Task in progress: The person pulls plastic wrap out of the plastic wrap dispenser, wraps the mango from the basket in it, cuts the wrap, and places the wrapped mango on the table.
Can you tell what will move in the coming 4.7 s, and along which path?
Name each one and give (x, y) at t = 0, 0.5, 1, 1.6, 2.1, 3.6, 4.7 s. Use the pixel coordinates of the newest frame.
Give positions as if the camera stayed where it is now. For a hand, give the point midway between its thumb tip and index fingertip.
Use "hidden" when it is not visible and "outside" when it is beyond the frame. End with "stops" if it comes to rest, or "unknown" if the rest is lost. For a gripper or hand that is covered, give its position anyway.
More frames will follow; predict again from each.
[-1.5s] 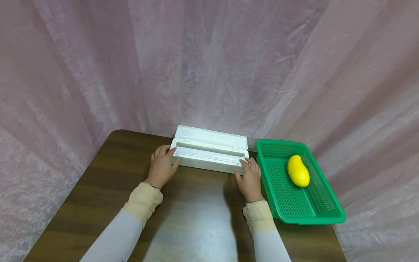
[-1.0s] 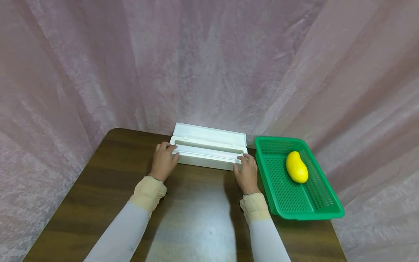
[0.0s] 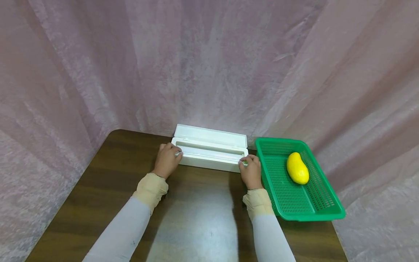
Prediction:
left hand: (181, 152) (179, 151) (178, 149) (176, 148) (177, 148) (177, 146) (176, 144)

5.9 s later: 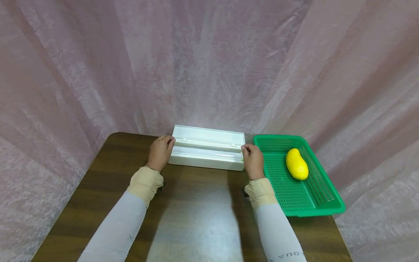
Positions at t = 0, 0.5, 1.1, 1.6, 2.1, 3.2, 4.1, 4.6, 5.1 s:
left hand: (173, 140) (173, 138) (172, 135) (172, 134) (170, 133) (168, 130) (167, 129) (167, 131) (165, 139)
right hand: (240, 147) (241, 145) (242, 143) (244, 141) (244, 140) (246, 137) (249, 134) (251, 134) (251, 143)

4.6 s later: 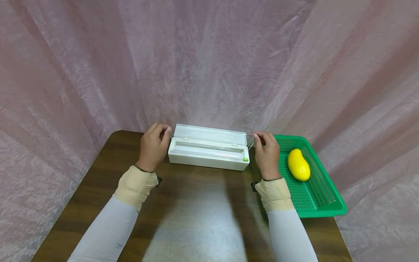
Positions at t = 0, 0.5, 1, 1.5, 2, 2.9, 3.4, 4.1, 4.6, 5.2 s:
clear plastic wrap sheet: (211, 142) (211, 146) (209, 155) (208, 164) (207, 173) (205, 180) stops
left hand: (168, 130) (166, 138) (163, 153) (162, 168) (163, 183) (166, 194) (168, 195) (166, 199) stops
right hand: (252, 134) (253, 143) (252, 159) (250, 178) (246, 192) (236, 202) (235, 203) (234, 205) stops

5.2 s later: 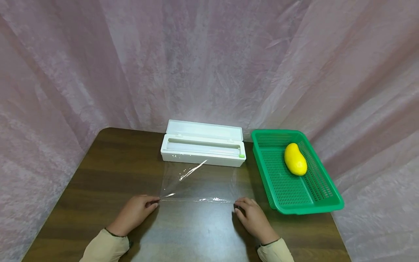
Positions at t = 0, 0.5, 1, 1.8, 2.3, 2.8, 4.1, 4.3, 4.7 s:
right hand: (233, 206) (235, 208) (236, 207) (245, 196) (254, 187) (260, 180) (274, 164) (278, 163) (287, 159)

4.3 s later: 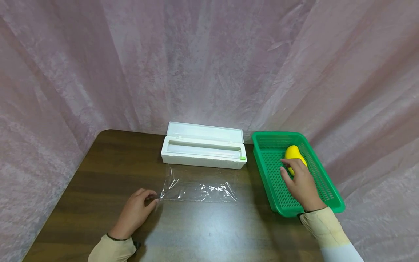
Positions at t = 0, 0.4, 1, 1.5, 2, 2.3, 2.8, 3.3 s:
right hand: (278, 165) (287, 161) (293, 158) (297, 156) (296, 158) (295, 159) (294, 161) (291, 164)

